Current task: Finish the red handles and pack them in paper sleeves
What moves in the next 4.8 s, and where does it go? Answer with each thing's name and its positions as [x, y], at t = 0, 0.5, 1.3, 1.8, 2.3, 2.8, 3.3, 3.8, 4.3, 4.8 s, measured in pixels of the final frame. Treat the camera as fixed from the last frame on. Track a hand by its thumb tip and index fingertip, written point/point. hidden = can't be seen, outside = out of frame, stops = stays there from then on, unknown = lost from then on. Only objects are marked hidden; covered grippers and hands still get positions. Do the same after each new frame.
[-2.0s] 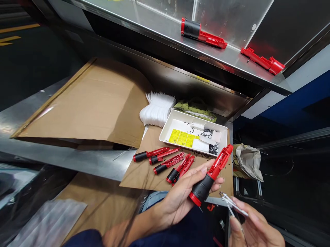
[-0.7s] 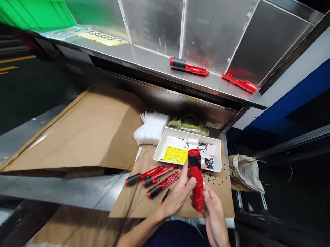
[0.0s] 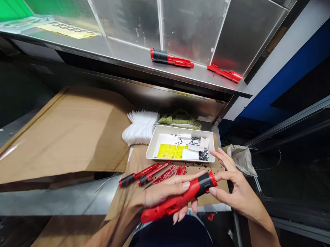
red handle with black grip: [179, 198] [182, 198] [186, 194] [184, 191] [184, 188] stops
left hand: [194, 185]/[204, 172] [196, 186]/[207, 174] [199, 182]/[205, 169] [197, 180]/[206, 168] [193, 175]/[206, 172] [195, 178]/[208, 173] stops
right hand: [208, 189]/[206, 187] [207, 187]/[205, 191] [210, 178]/[210, 181] [208, 178]/[207, 180] [215, 179]/[206, 178] [205, 182]/[200, 178] [211, 182]/[203, 177] [219, 166]/[205, 170] [218, 179]/[211, 180] [216, 179]/[212, 180]

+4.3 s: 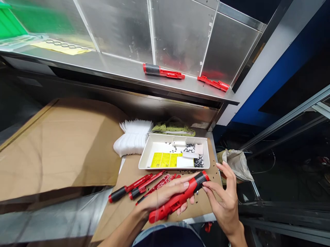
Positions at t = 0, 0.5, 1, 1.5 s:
red handle with black grip: [179, 197] [177, 197] [175, 197] [173, 199]
left hand: [191, 185]/[201, 176] [189, 185]/[201, 179] [184, 184]/[197, 179] [182, 171]/[198, 193]
right hand: [211, 185]/[204, 187] [209, 186]/[205, 187] [217, 181]/[213, 182] [201, 189]/[191, 176]

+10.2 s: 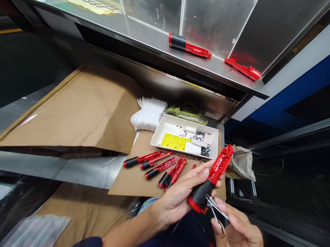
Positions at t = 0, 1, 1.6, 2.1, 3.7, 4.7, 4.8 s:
red handle with black grip: [211, 179] [213, 181] [215, 183] [216, 185] [216, 185] [208, 177] [211, 178]
metal nail clipper: [217, 209] [228, 219] [220, 214] [231, 227] [222, 214] hidden hidden
left hand: [214, 172]/[221, 162] [216, 174]/[223, 163] [218, 177]/[223, 165] [219, 177]/[225, 166] [219, 178]/[225, 166] [209, 195]/[218, 169] [205, 207]/[218, 172]
right hand: [215, 223]/[227, 220] [225, 233]/[231, 228] [216, 228]/[230, 228] [222, 232]/[227, 232] [224, 223]/[235, 225] unknown

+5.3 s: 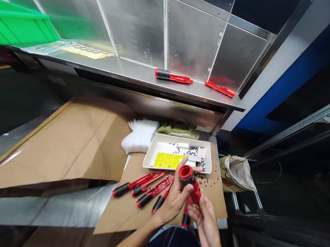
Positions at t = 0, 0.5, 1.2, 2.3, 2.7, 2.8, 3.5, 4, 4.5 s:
red handle with black grip: [191, 185] [171, 220] [177, 227] [187, 225] [184, 226] [181, 227] [181, 225] [181, 223] [180, 221]
left hand: [188, 185]/[191, 159] [199, 184]/[213, 197] [209, 196]/[209, 219] [211, 197]/[213, 212] [209, 195]/[210, 210] [206, 193]/[208, 209] [207, 196]/[208, 212] [207, 194]/[212, 207] [206, 192]/[209, 212]
right hand: [204, 195]/[197, 192] [212, 201]/[209, 194] [205, 209]/[204, 209] [213, 209]/[211, 213] [213, 208]/[211, 210] [213, 212]/[210, 207] [204, 214]/[198, 214] [204, 209]/[206, 214] [213, 213]/[203, 214]

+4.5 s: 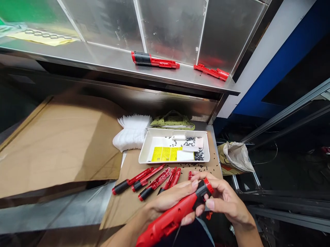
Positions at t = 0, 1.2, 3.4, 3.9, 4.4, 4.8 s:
red handle with black grip: [175, 214] [215, 178] hidden hidden hidden hidden
left hand: [201, 182]/[205, 201] [192, 194]/[195, 183] unknown
right hand: [207, 205]/[199, 205] [212, 201]/[213, 194] unknown

